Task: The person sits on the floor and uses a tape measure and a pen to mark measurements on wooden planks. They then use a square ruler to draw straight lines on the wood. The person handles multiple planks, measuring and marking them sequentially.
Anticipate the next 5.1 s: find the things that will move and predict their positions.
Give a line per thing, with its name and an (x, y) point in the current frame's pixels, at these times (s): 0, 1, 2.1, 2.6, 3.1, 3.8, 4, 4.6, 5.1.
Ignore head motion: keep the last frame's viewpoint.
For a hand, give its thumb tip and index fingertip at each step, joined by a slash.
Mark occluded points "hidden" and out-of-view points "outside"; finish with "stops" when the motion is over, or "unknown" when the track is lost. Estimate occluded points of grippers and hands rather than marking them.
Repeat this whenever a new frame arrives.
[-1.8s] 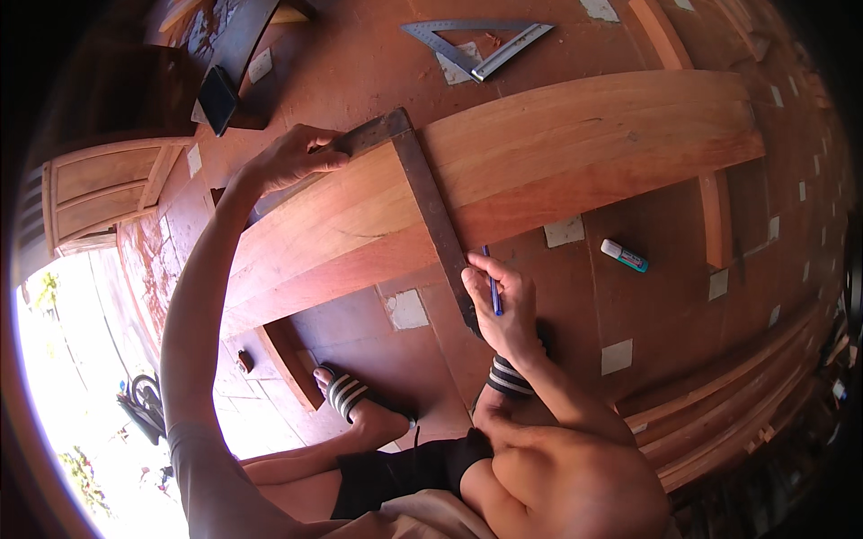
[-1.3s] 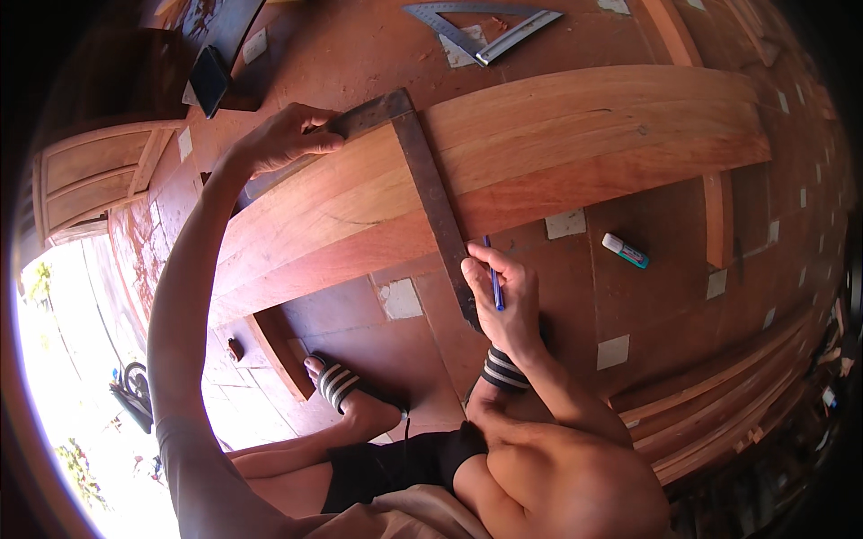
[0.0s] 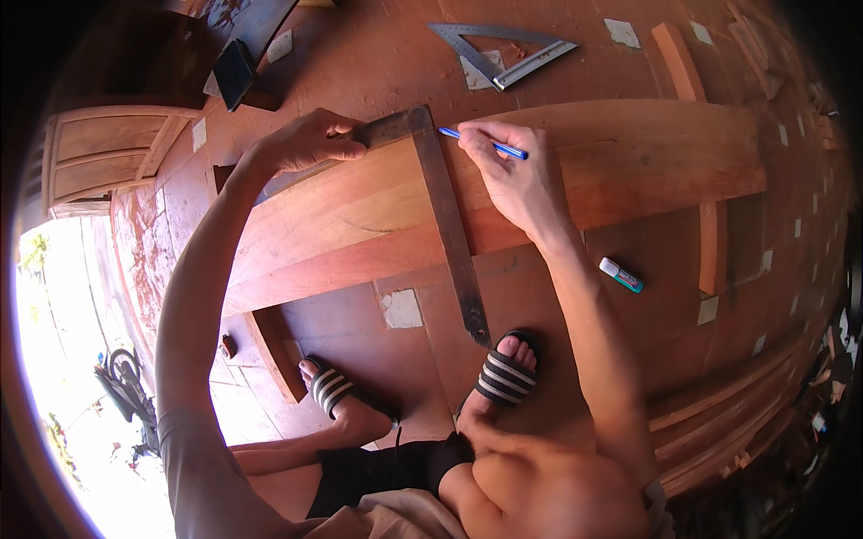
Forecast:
dark metal L-shaped square: (440, 185) (440, 188) (464, 177) (466, 175) (467, 175) (466, 176) (465, 176) (462, 176) (432, 187)
blue pen: (485, 143) (547, 260) (580, 213) (524, 139) (533, 227) (587, 244) (571, 217) (567, 183) (587, 227)
left hand: (363, 155)/(363, 142) (365, 150)/(366, 138) (398, 137)/(388, 130) (396, 141)/(387, 131) (397, 139)/(389, 130) (398, 138)/(387, 126) (396, 140)/(383, 133) (389, 143)/(383, 134) (359, 154)/(359, 140)
right hand: (464, 132)/(464, 133) (528, 246)/(525, 244) (569, 194)/(558, 200) (505, 124)/(503, 127) (517, 211)/(520, 207) (576, 225)/(565, 229) (558, 200)/(549, 203) (548, 167)/(541, 170) (573, 209)/(565, 208)

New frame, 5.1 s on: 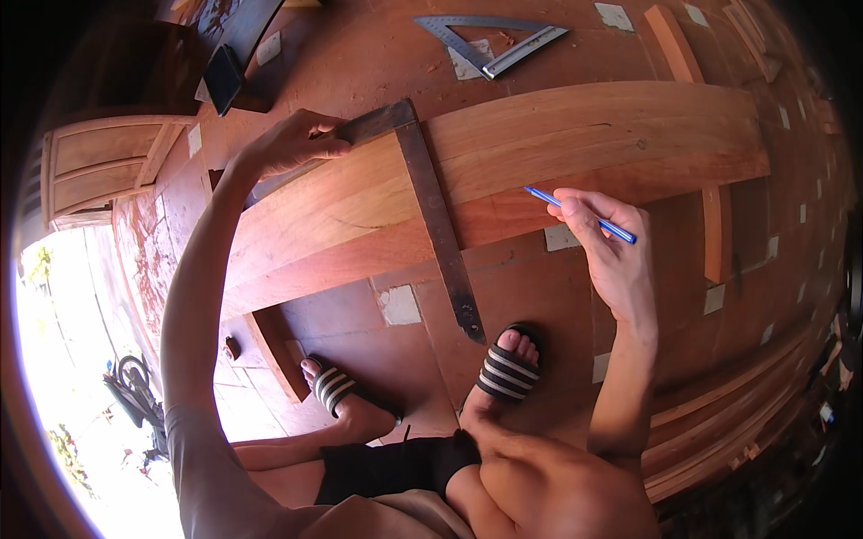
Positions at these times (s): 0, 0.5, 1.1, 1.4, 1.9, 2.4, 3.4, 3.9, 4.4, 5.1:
dark metal L-shaped square: (425, 181) (429, 180) (428, 179) (429, 179) (428, 179) (247, 228) (358, 146) (415, 102) (431, 104) (619, 127)
blue pen: (583, 216) (579, 216) (540, 204) (477, 174) (519, 175) (564, 307) (560, 378) (654, 395) (637, 324) (664, 284)
left hand: (349, 151)/(350, 137) (353, 149)/(354, 133) (351, 149)/(347, 145) (351, 150)/(352, 139) (346, 150)/(348, 134) (172, 225)/(172, 216) (287, 103)/(294, 89) (344, 59)/(348, 46) (388, 48)/(387, 32) (558, 69)/(537, 70)
right hand: (567, 197)/(560, 196) (564, 199)/(557, 195) (521, 187)/(515, 188) (454, 164)/(459, 165) (496, 166)/(497, 166) (536, 285)/(536, 280) (550, 358)/(547, 348) (643, 372)/(640, 366) (640, 300)/(623, 291) (651, 248)/(630, 246)

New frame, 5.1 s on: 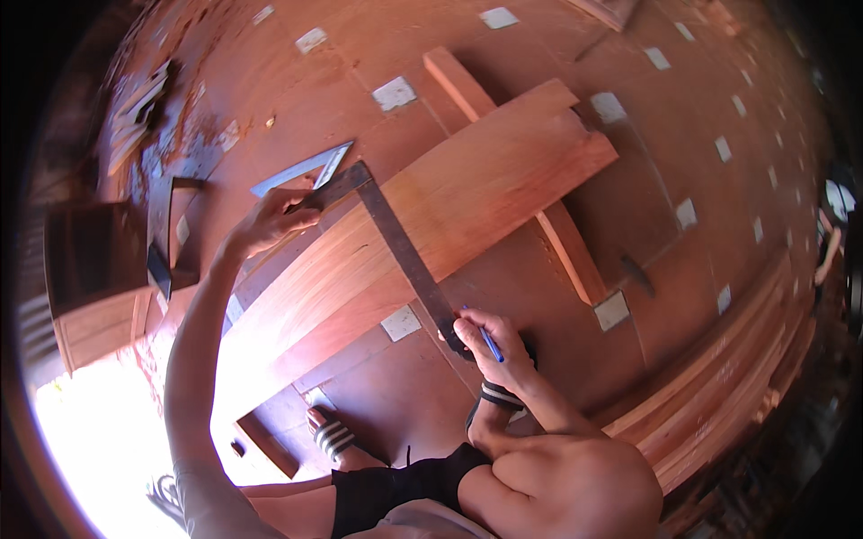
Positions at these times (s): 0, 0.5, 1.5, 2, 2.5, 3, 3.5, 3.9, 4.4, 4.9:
blue pen: (491, 344) (488, 322) (484, 312) (514, 300) (498, 213) (492, 193) (536, 196) (513, 195) (421, 181) (439, 184)
left hand: (320, 215)/(320, 213) (324, 231)/(319, 228) (330, 228)/(326, 221) (330, 225)/(329, 213) (329, 222)/(327, 213) (331, 223)/(326, 213) stops
right hand: (455, 322)/(448, 321) (456, 314)/(459, 315) (454, 302)/(453, 285) (476, 289)/(471, 276) (474, 180)/(450, 192) (466, 169)/(453, 183) (518, 168)/(501, 181) (489, 175)/(476, 184) (394, 178)/(397, 180) (410, 179)/(415, 177)

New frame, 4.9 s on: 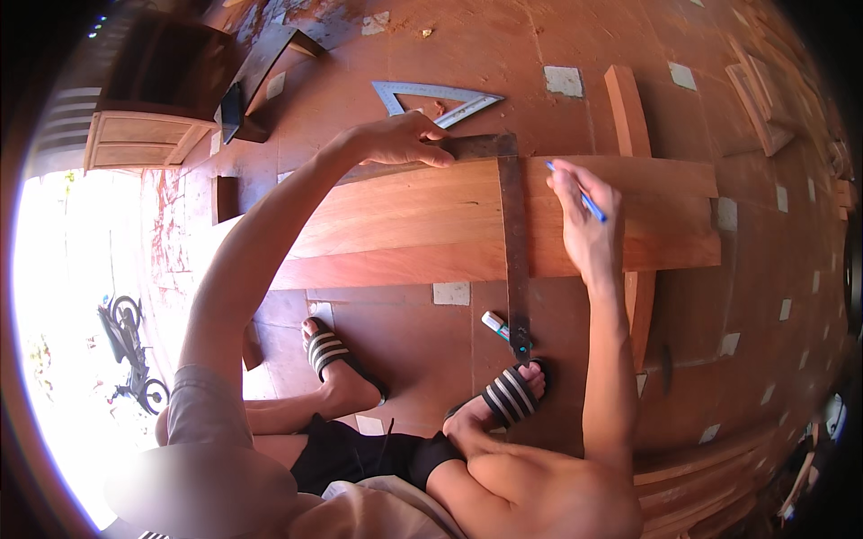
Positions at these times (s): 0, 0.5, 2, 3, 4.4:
dark metal L-shaped square: (512, 210) (591, 162) (496, 208) stops
blue pen: (578, 193) (618, 269) (531, 335) (534, 318) (613, 279)
left hand: (451, 164)/(443, 141) (404, 108)/(419, 143) (426, 176)/(429, 148) (441, 160)/(438, 149) (441, 162)/(439, 151)
right hand: (559, 171)/(557, 170) (587, 250)/(613, 231) (513, 315)/(521, 305) (525, 299)/(527, 283) (611, 254)/(597, 237)

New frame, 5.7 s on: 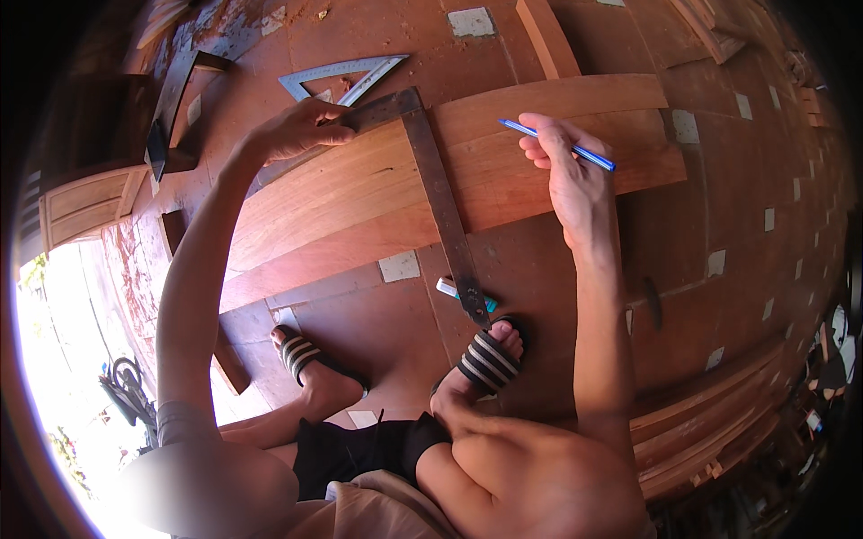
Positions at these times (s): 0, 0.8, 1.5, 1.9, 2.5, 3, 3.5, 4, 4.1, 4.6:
dark metal L-shaped square: (431, 168) (433, 169) (432, 169) (446, 160) (455, 161) (455, 159) (459, 159) (457, 158) (457, 158) (442, 162)
blue pen: (557, 144) (470, 113) (499, 226) (574, 230) (600, 236) (545, 135) (509, 109) (516, 142) (525, 170) (585, 222)
left hand: (354, 134)/(354, 127) (356, 137)/(355, 130) (354, 138)/(354, 129) (370, 131)/(367, 119) (379, 123)/(373, 118) (380, 121)/(374, 119) (383, 122)/(377, 120) (381, 122)/(371, 124) (382, 122)/(371, 123) (367, 130)/(360, 128)
right hand: (545, 118)/(522, 117) (447, 107)/(445, 111) (474, 211)/(478, 207) (556, 211)/(547, 207) (587, 215)/(575, 212) (526, 121)/(517, 126) (484, 100)/(481, 99) (492, 134)/(492, 133) (502, 161)/(501, 158) (566, 204)/(555, 201)

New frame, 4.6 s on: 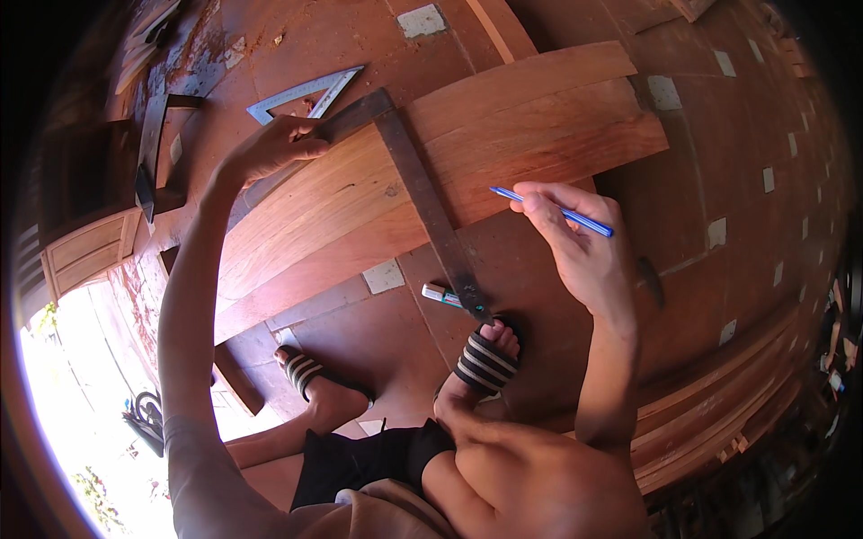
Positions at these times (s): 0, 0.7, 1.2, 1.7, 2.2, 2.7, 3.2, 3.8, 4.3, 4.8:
dark metal L-shaped square: (411, 167) (421, 162) (419, 163) (421, 163) (422, 164) (401, 175) (403, 172) (406, 171) (411, 175) (437, 183)
blue pen: (553, 212) (557, 214) (552, 204) (468, 147) (490, 151) (567, 204) (548, 199) (441, 161) (441, 169) (532, 269)
left hand: (331, 149)/(327, 146) (339, 142)/(337, 138) (338, 143)/(339, 136) (337, 145)/(338, 140) (336, 146)/(336, 138) (321, 154)/(323, 149) (323, 154)/(326, 145) (324, 153)/(322, 153) (327, 151)/(323, 154) (354, 150)/(357, 143)
right hand: (527, 195)/(520, 193) (537, 197)/(526, 198) (531, 186)/(520, 186) (438, 139)/(446, 138) (462, 144)/(461, 138) (550, 183)/(539, 177) (527, 179)/(519, 174) (412, 154)/(421, 150) (415, 162)/(419, 153) (503, 250)/(519, 237)

